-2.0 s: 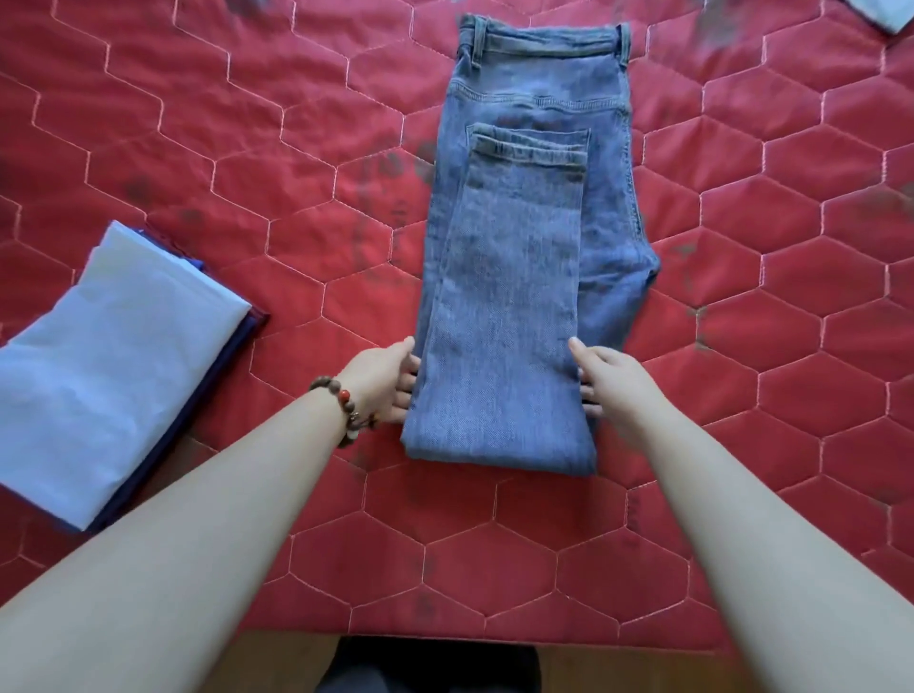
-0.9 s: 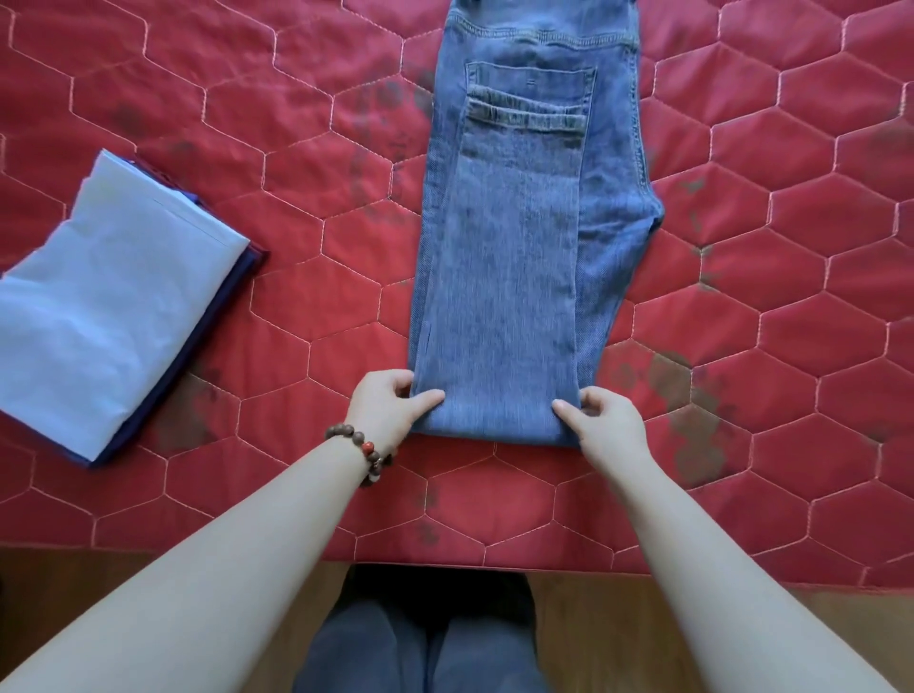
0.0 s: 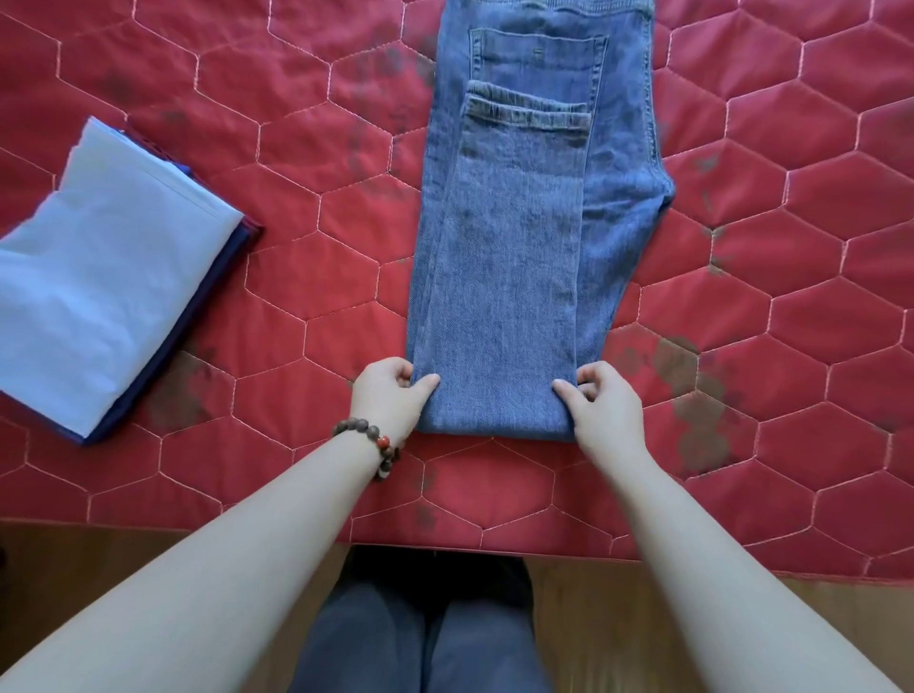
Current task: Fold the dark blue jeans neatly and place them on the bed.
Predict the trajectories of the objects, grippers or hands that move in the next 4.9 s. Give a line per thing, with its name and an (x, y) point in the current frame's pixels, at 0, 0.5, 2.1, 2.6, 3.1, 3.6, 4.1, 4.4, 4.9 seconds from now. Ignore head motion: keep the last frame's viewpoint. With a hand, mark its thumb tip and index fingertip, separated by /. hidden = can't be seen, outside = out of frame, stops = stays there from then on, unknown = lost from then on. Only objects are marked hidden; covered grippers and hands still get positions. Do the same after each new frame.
blue denim jeans: (526, 197) (525, 203) (525, 203) (525, 203) (525, 176) (517, 194) (510, 210) (532, 151) (527, 169)
left hand: (433, 371)/(417, 391) (484, 368)/(489, 332) (492, 175)/(502, 120) (423, 194)/(478, 183) (446, 214)/(469, 207) (429, 189)/(436, 178) (416, 227)/(471, 221) (455, 149)/(460, 179) (431, 226)/(415, 211)
right hand: (555, 380)/(571, 382) (495, 369)/(500, 330) (602, 209)/(610, 155) (637, 236)/(583, 200) unknown

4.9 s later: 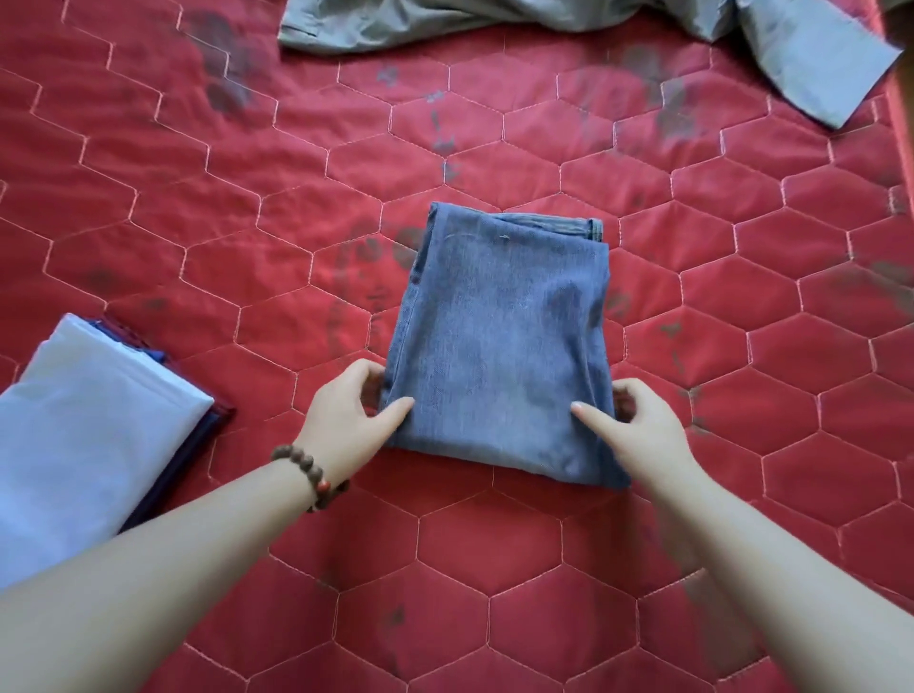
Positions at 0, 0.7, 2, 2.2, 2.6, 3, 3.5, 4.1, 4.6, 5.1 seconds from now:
blue denim jeans: (503, 343) (513, 340) (507, 368) (507, 368) (507, 368) (507, 368) (507, 368) (507, 368) (507, 368) (495, 404)
left hand: (410, 405)/(393, 390) (379, 433)/(393, 428) (453, 288)/(448, 249) (473, 311)/(447, 259) (485, 307)/(441, 243) (451, 295)/(435, 236) (440, 459)/(420, 389) (414, 424)/(436, 393) (420, 521)/(399, 440) (484, 476)/(439, 405)
right hand: (572, 406)/(593, 399) (647, 429)/(639, 442) (540, 269)/(542, 235) (497, 283)/(501, 237) (509, 279)/(515, 236) (556, 258)/(561, 220) (558, 436)/(567, 384) (589, 450)/(561, 410) (538, 527)/(529, 460) (463, 315)/(459, 255)

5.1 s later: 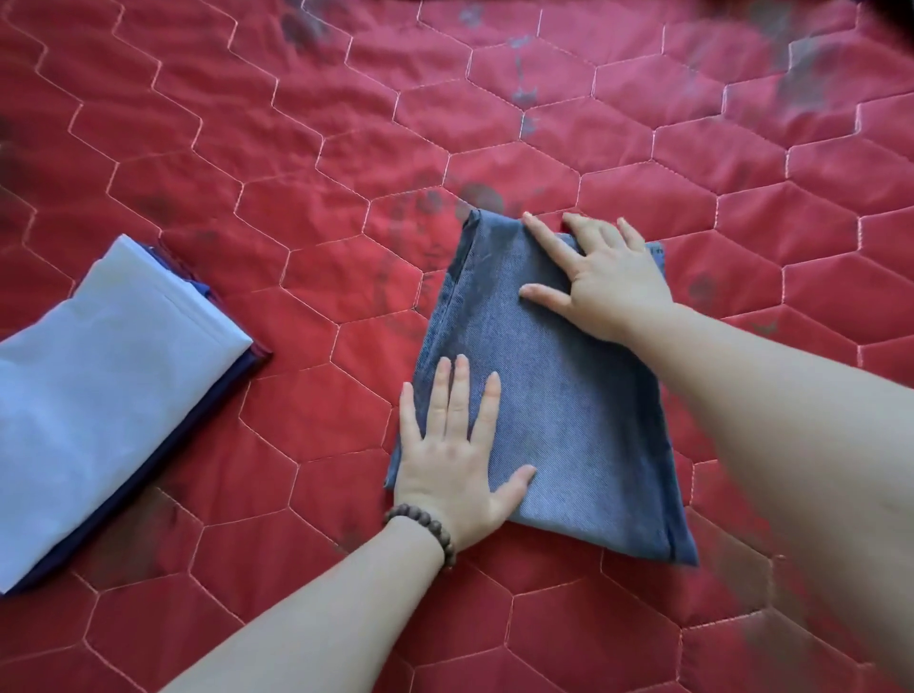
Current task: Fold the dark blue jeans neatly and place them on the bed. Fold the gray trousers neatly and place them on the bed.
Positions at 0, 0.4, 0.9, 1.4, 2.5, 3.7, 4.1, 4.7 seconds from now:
blue denim jeans: (550, 386) (531, 406) (475, 407) (346, 224) (379, 251) (347, 250) stops
left hand: (524, 464)/(483, 380) (471, 425)/(483, 357) (391, 419)/(371, 376) (238, 243)/(178, 194) (385, 107)/(344, 48) (451, 127)/(406, 101) (449, 123)/(405, 95) (436, 86)/(401, 83)
right hand: (524, 284)/(527, 217) (585, 306)/(615, 250) (579, 361)/(627, 297) (445, 198)/(449, 149) (448, 127)/(431, 71) outside outside (525, 111)/(538, 112)

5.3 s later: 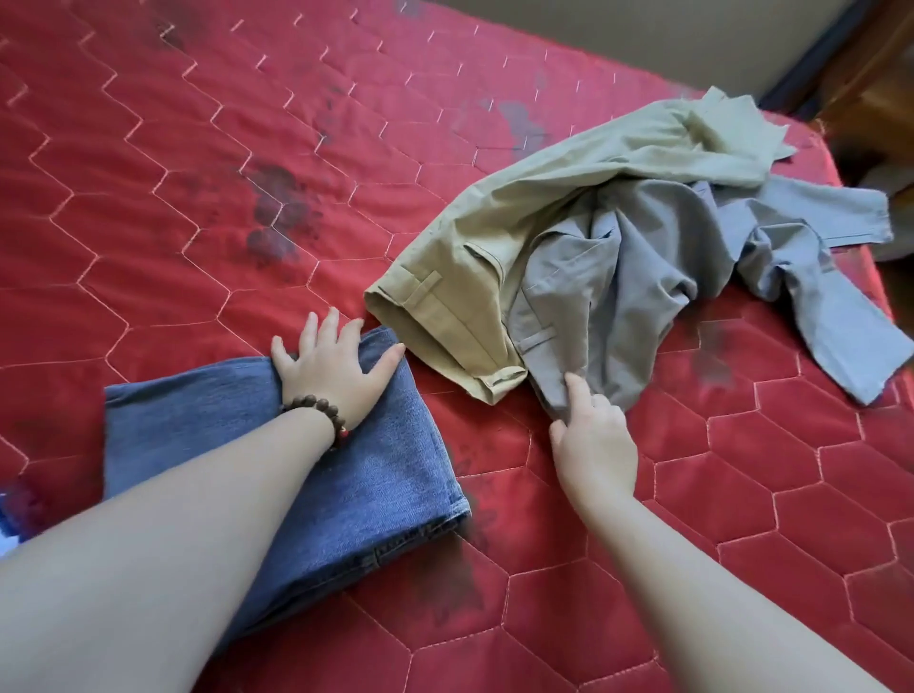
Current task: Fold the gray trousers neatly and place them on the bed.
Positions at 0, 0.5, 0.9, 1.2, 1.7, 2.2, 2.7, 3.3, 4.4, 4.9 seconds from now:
gray trousers: (671, 272) (815, 287) outside hidden hidden hidden hidden hidden hidden hidden
left hand: (397, 342)/(358, 317) (661, 490)/(633, 323) unknown
right hand: (560, 415)/(573, 369) outside unknown

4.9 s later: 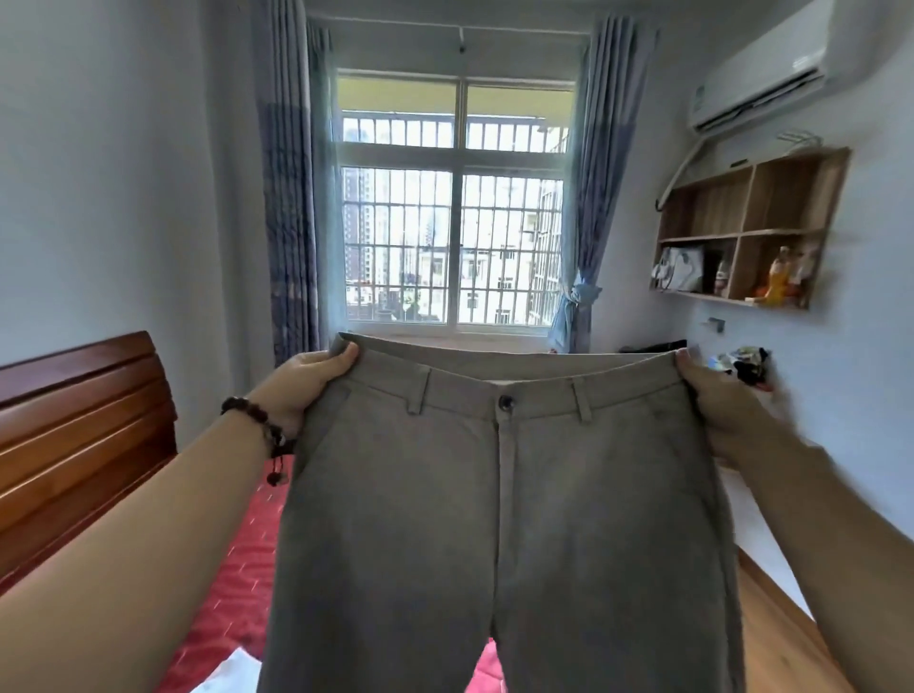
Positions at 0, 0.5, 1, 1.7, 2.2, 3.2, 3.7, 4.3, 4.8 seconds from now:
gray trousers: (500, 529) (485, 568) (495, 553) (513, 556) (508, 585) (485, 656) (497, 648) outside outside
left hand: (364, 347)/(373, 365) (482, 399)/(492, 432) (458, 383)/(474, 398) (454, 372)/(458, 370) (439, 370)/(447, 369) (428, 492)/(409, 515) (454, 511)/(444, 520) (467, 579)/(454, 574) (468, 598)/(455, 608)
right hand: (676, 346)/(648, 366) (506, 408)/(478, 421) (549, 409)/(591, 374) (570, 479)/(578, 452) (596, 591)/(588, 546) (524, 516)/(534, 517) (515, 528)/(523, 535) (514, 587)/(529, 585) (518, 604)/(527, 613)

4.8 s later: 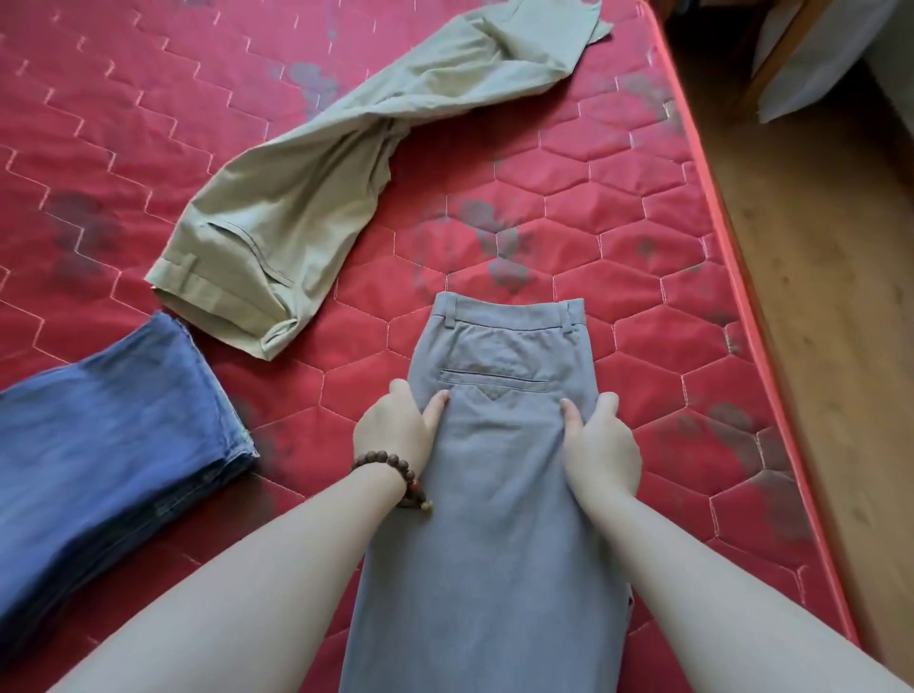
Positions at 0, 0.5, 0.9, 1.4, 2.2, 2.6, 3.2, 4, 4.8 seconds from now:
gray trousers: (493, 514) (506, 491) stops
left hand: (441, 384)/(407, 405) (477, 322)/(465, 281) (489, 426)/(487, 389) (463, 649)/(467, 584) outside outside (465, 483)/(449, 426) (464, 385)/(448, 338) (475, 526)/(474, 469)
right hand: (573, 398)/(594, 415) (530, 328)/(541, 294) (500, 425)/(507, 386) (485, 643)/(497, 581) outside outside (474, 499)/(480, 453) (436, 308)/(425, 282) (486, 521)/(503, 470)

